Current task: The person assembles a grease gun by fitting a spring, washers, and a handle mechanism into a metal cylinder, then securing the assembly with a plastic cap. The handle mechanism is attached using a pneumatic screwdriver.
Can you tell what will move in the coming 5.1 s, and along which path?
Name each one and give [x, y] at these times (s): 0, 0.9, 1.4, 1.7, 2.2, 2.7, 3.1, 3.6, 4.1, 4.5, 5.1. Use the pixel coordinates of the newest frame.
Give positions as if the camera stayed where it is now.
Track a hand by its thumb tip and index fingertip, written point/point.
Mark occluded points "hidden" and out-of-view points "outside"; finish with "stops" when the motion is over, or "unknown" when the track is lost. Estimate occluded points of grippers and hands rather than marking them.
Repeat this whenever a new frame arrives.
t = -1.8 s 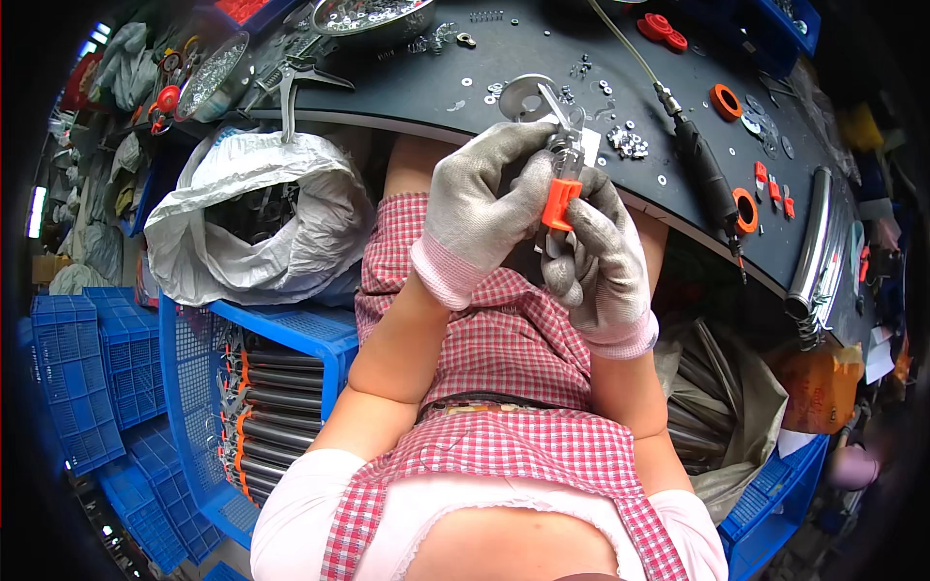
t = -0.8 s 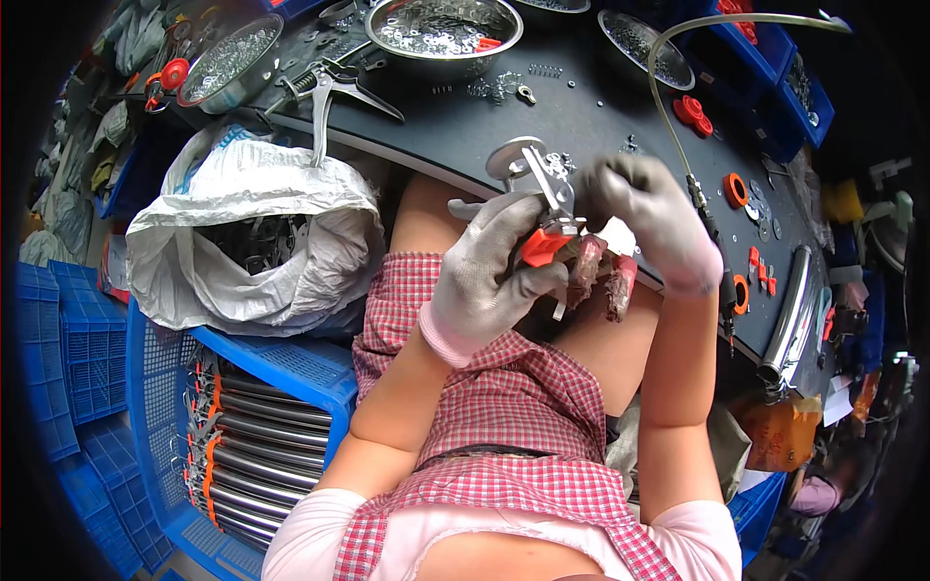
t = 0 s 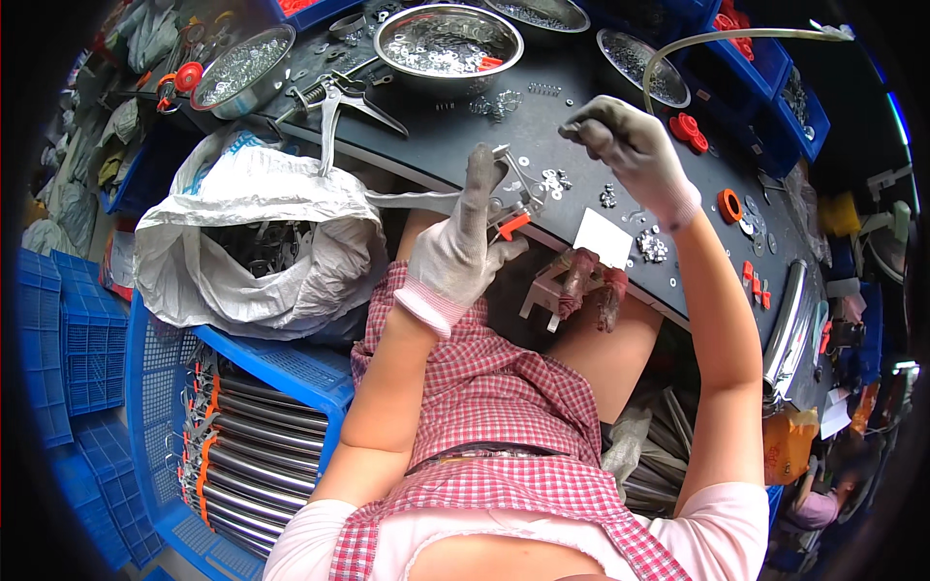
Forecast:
metal grease gun handle mechanism with orange tab: [501, 196] [537, 252] [507, 239] [508, 240] [509, 243] [538, 243] [656, 210] [635, 204] [615, 224] [605, 258] [733, 230]
hooked steel plunger rod: hidden hidden hidden [789, 348] [780, 371] [793, 384] [801, 427] [673, 323] [645, 343] [625, 353] [719, 342]
left hand: [517, 243]/[479, 149] [590, 334]/[635, 273] [551, 307]/[582, 249] [547, 311]/[581, 252] [541, 311]/[577, 255] [582, 325]/[622, 266] [676, 299]/[682, 219] [662, 296]/[648, 216] [621, 303]/[648, 245] [609, 324]/[653, 277] [714, 326]/[768, 276]
right hand: [568, 143]/[568, 133] [794, 320]/[794, 320] [781, 339]/[783, 345] [794, 337]/[790, 343] [777, 396]/[768, 376] [786, 398]/[775, 393] [784, 445]/[793, 418] [680, 389]/[691, 350] [643, 384]/[648, 344] [640, 368]/[620, 334] [741, 326]/[730, 304]

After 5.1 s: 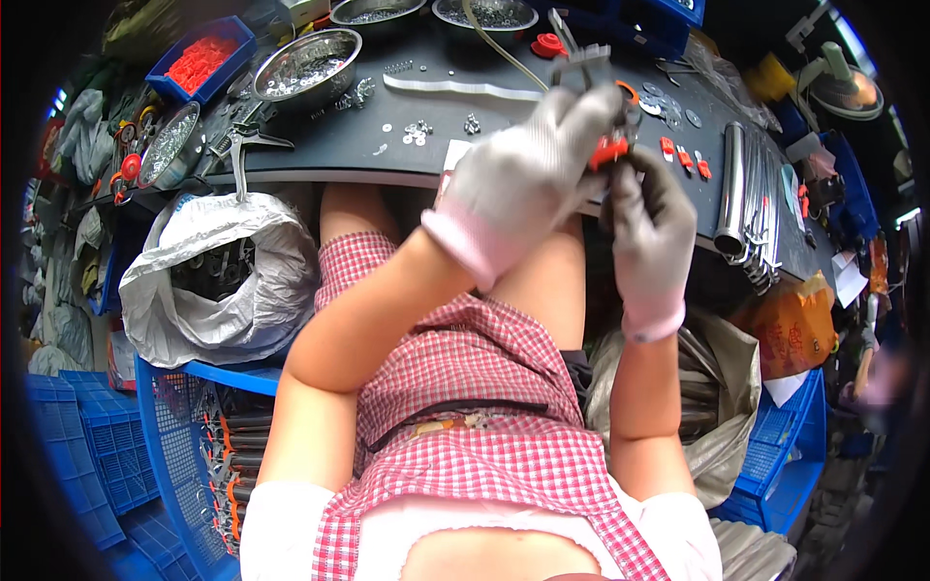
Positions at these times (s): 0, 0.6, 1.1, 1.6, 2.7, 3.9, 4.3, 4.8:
metal grease gun handle mechanism with orange tab: [584, 94] [382, 71] [463, 156] [477, 210] [477, 223] [471, 206] stops
hooked steel plunger rod: [607, 196] [496, 228] [488, 196] hidden hidden hidden hidden hidden
left hand: [587, 180]/[603, 98] outside [458, 89]/[458, 76] [473, 196]/[454, 200] [494, 209]/[494, 202] outside [474, 5]/outside outside
right hand: [617, 167]/[603, 155] [538, 32]/[506, 42] [521, 204]/[521, 189] [568, 286]/[570, 283] [631, 308]/[628, 303] unknown

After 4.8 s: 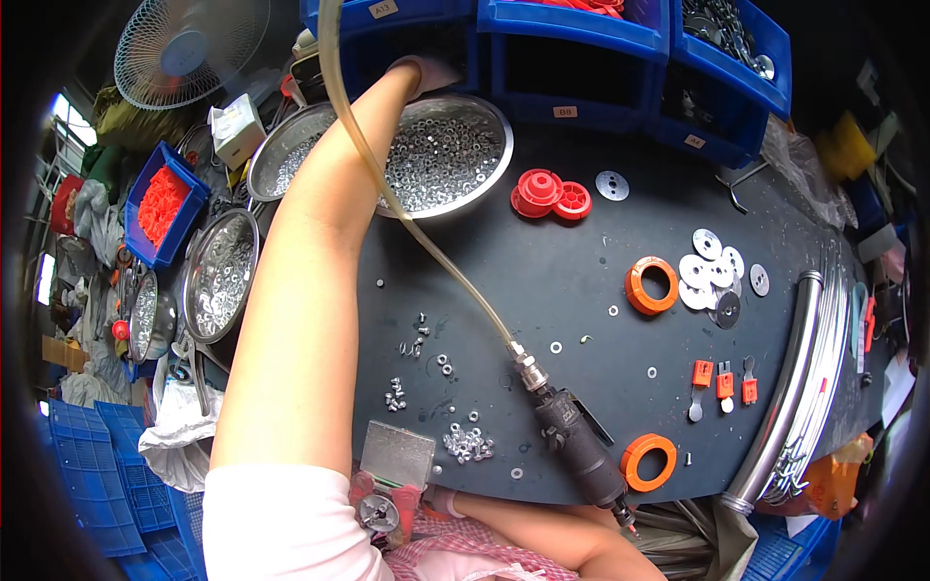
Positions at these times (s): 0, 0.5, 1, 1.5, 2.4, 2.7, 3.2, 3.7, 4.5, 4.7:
bunch of coil springs: hidden hidden hidden [416, 56] [321, 241] [331, 226] [323, 267] stops
steel coil spring: [310, 279] [310, 279] [310, 279] [310, 279] [310, 279] [310, 279] [310, 279] [325, 315] [318, 291] [307, 294]
left hand: [457, 74]/[460, 66] [436, 72]/[436, 72] [398, 35]/[398, 14] [414, 57]/[416, 34] [352, 223]/[350, 192] [361, 226]/[358, 184] [334, 201]/[345, 170] [318, 297]/[314, 282] [330, 261]/[333, 238] [331, 239]/[328, 220]
right hand: [406, 486]/[406, 477] [414, 486]/[414, 476] [400, 495]/[399, 485] [404, 485]/[403, 473] [432, 475]/[427, 464] unknown

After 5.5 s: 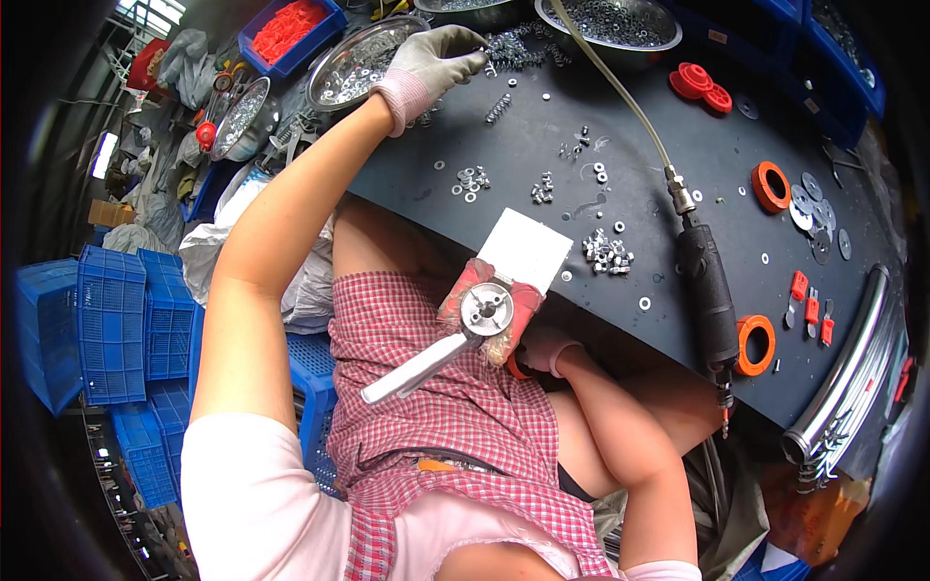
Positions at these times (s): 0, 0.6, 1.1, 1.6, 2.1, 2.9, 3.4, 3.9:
steel coil spring: [498, 107] [498, 107] [498, 107] [498, 107] [498, 107] [498, 107] [479, 107] [463, 108]
steel coil spring: [490, 67] [497, 75] [512, 87] [493, 91] [491, 83] hidden hidden [487, 93]
left hand: [483, 55]/[485, 46] [489, 87]/[504, 48] [502, 96]/[522, 78] [491, 79]/[491, 67] [493, 92]/[497, 71] [512, 121]/[527, 91] [512, 128]/[510, 109] [473, 110]/[465, 100]

